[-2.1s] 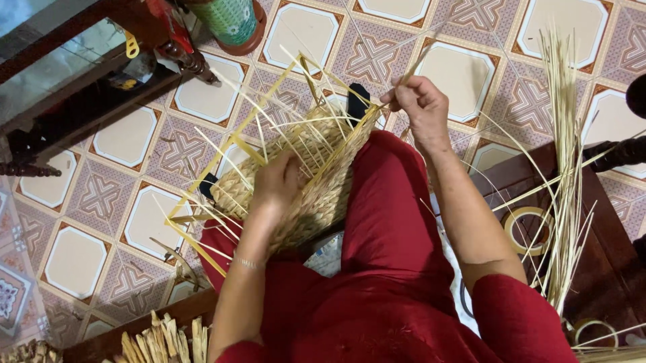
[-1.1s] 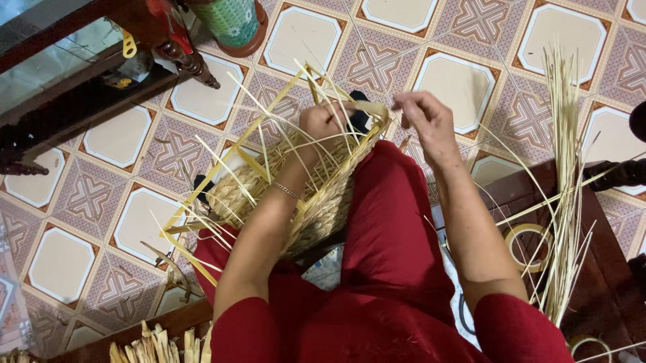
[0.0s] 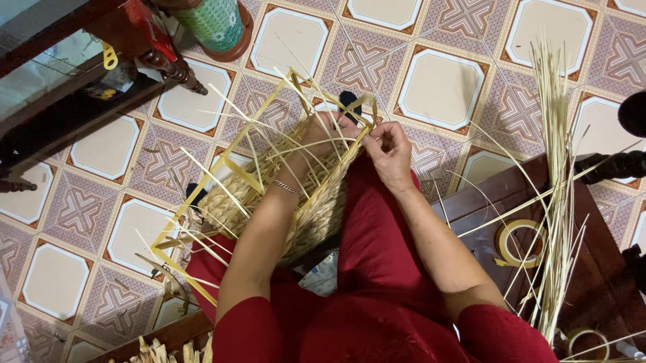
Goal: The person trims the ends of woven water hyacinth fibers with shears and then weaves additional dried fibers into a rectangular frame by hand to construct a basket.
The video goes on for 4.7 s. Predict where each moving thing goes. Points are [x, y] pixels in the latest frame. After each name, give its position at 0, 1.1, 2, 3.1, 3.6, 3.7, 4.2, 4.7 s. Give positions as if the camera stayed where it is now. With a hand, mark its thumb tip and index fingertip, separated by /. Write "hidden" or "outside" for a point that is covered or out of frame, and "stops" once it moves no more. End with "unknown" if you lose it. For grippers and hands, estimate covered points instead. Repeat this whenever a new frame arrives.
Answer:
flat dried water hyacinth strip: [363, 102] [368, 103] [368, 148] [347, 124] [347, 124] [346, 123] [347, 125] [351, 126]
left hand: [357, 134]/[351, 130] [357, 126]/[357, 130] [345, 146]/[355, 134] [333, 112]/[335, 111] [318, 106]/[314, 102] [325, 107]/[328, 112] [346, 123]/[348, 119] [355, 132]/[353, 122]
right hand: [364, 138]/[374, 135] [374, 139]/[376, 147] [370, 158]/[372, 162] [365, 140]/[370, 120] [365, 139]/[372, 122] [364, 140]/[373, 120] [364, 140]/[371, 137] [364, 141]/[374, 137]

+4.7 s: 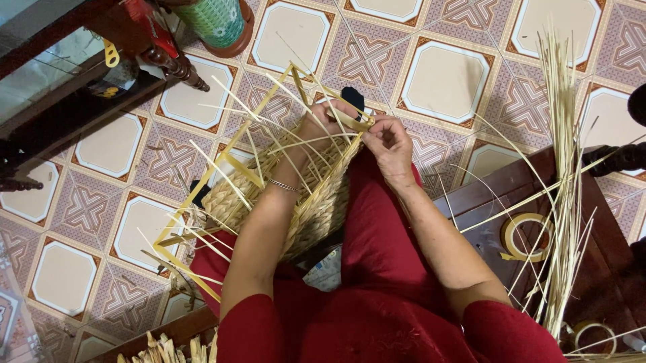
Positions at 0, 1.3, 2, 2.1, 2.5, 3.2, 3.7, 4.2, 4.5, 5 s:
flat dried water hyacinth strip: [350, 121] [384, 163] [363, 146] [363, 147] [389, 152] [340, 115] [345, 122] [341, 124] [341, 120] [345, 118]
left hand: [354, 127]/[352, 117] [357, 132]/[358, 125] [349, 128]/[350, 125] [350, 123]/[351, 119] [355, 135]/[357, 115] [348, 137]/[350, 106] [327, 110]/[281, 80] [317, 124]/[314, 123] [329, 111]/[335, 112] [335, 112]/[339, 107]
right hand: [364, 136]/[373, 132] [417, 189]/[422, 192] [365, 157]/[368, 159] [363, 160]/[370, 163] [380, 140]/[374, 143] [357, 134]/[359, 128] [361, 132]/[363, 125] [372, 137]/[383, 125] [367, 140]/[380, 135] [366, 141]/[381, 139]

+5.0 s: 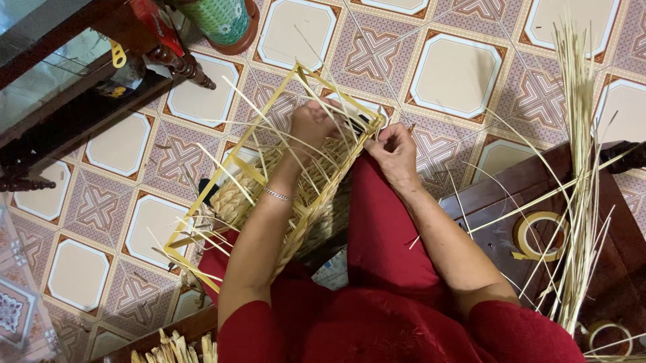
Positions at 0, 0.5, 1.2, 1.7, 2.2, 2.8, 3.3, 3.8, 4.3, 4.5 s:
flat dried water hyacinth strip: [345, 119] [354, 124] [357, 125] [369, 147] [379, 167] [364, 154] [366, 137] [334, 133] [339, 131] [339, 130]
left hand: [335, 114]/[339, 108] [358, 130]/[358, 126] [361, 133]/[361, 120] [352, 129]/[354, 118] [348, 143]/[360, 129] [354, 118]/[344, 136] [350, 142]/[357, 119] [342, 122]/[345, 121] [331, 118]/[332, 97] [318, 105]/[315, 105]
right hand: [367, 142]/[382, 140] [364, 142]/[378, 143] [367, 142]/[372, 139] [387, 147]/[388, 153] [397, 178]/[393, 162] [366, 164]/[374, 168] [371, 146]/[360, 137] [366, 153]/[355, 140] [363, 143]/[374, 142] [362, 143]/[374, 142]

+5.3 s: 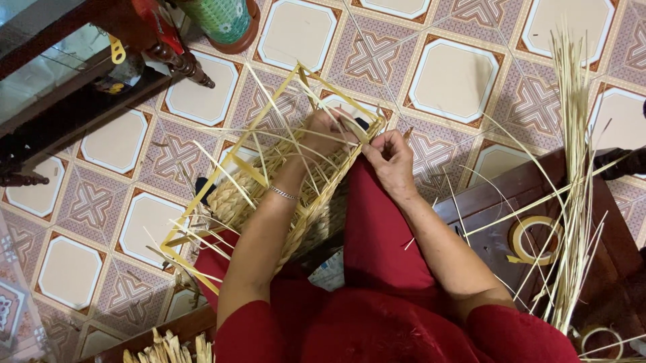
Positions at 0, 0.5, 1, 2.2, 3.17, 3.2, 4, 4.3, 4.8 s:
flat dried water hyacinth strip: [353, 130] [353, 129] [352, 135] [379, 168] [370, 165] [370, 165] [343, 134] stops
left hand: [357, 132]/[353, 125] [358, 139]/[357, 130] [353, 136]/[353, 126] [340, 149]/[356, 141] [366, 144]/[361, 138] [366, 145]/[362, 138] [343, 133]/[349, 125] [332, 121]/[341, 127] [327, 122]/[331, 125]
right hand: [365, 145]/[376, 146] [364, 147]/[368, 144] [360, 148]/[365, 145] [399, 196]/[403, 196] [364, 163]/[372, 164] [365, 163]/[373, 164] [371, 160]/[362, 133] [364, 154]/[368, 149] [371, 139]/[374, 133]

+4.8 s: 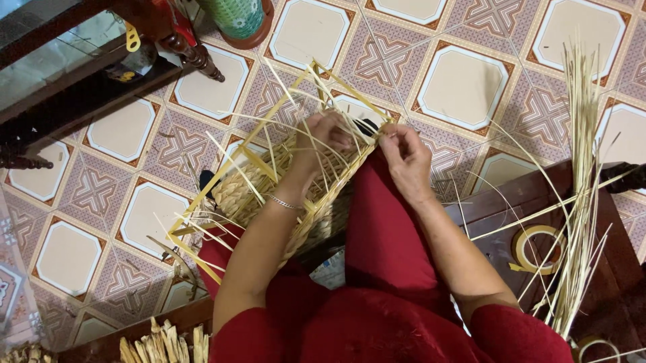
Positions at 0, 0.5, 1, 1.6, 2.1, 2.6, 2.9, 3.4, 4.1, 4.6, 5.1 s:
flat dried water hyacinth strip: [351, 133] [349, 132] [355, 136] [358, 134] [360, 138] [379, 166] [380, 158] [366, 136] [356, 136] stops
left hand: [339, 120]/[343, 123] [336, 128]/[338, 109] [355, 141]/[355, 135] [357, 140]/[355, 142] [358, 147]/[359, 140] [360, 146]/[368, 135] [372, 137]/[373, 131] [363, 139]/[373, 128] [351, 129]/[359, 127] [351, 128]/[351, 128] [356, 142]/[361, 132]
right hand: [382, 138]/[385, 132] [372, 149]/[381, 146] [367, 148]/[377, 148] [367, 146]/[373, 143] [370, 149]/[375, 147] [397, 188]/[401, 191] [397, 178]/[397, 180] [373, 146]/[374, 143] [369, 150]/[373, 151] [368, 147]/[375, 148] [367, 147]/[376, 145]

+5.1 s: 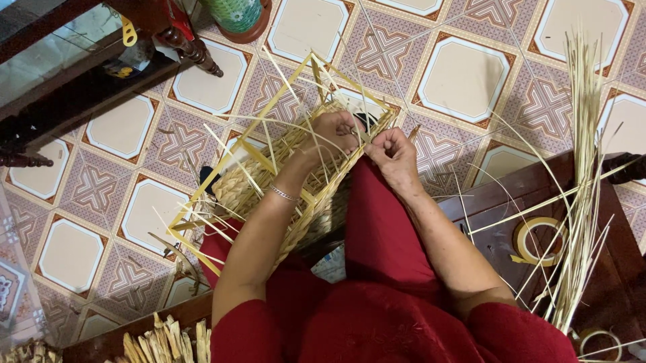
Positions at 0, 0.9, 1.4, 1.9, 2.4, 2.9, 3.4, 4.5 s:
flat dried water hyacinth strip: [359, 137] [361, 145] [372, 160] [356, 140] [354, 138] [357, 134] [359, 136] [370, 154]
left hand: [357, 142]/[361, 132] [358, 143]/[359, 136] [361, 141]/[362, 134] [360, 148]/[364, 134] [353, 130]/[353, 114] [346, 117]/[349, 126] [358, 140]/[358, 137] [361, 144]/[363, 134]
right hand: [367, 147]/[376, 144] [368, 153]/[372, 153] [386, 182]/[390, 183] [356, 140]/[356, 139] [370, 149]/[376, 149] [371, 146]/[377, 146] [368, 148]/[376, 146] [381, 162]/[382, 165]

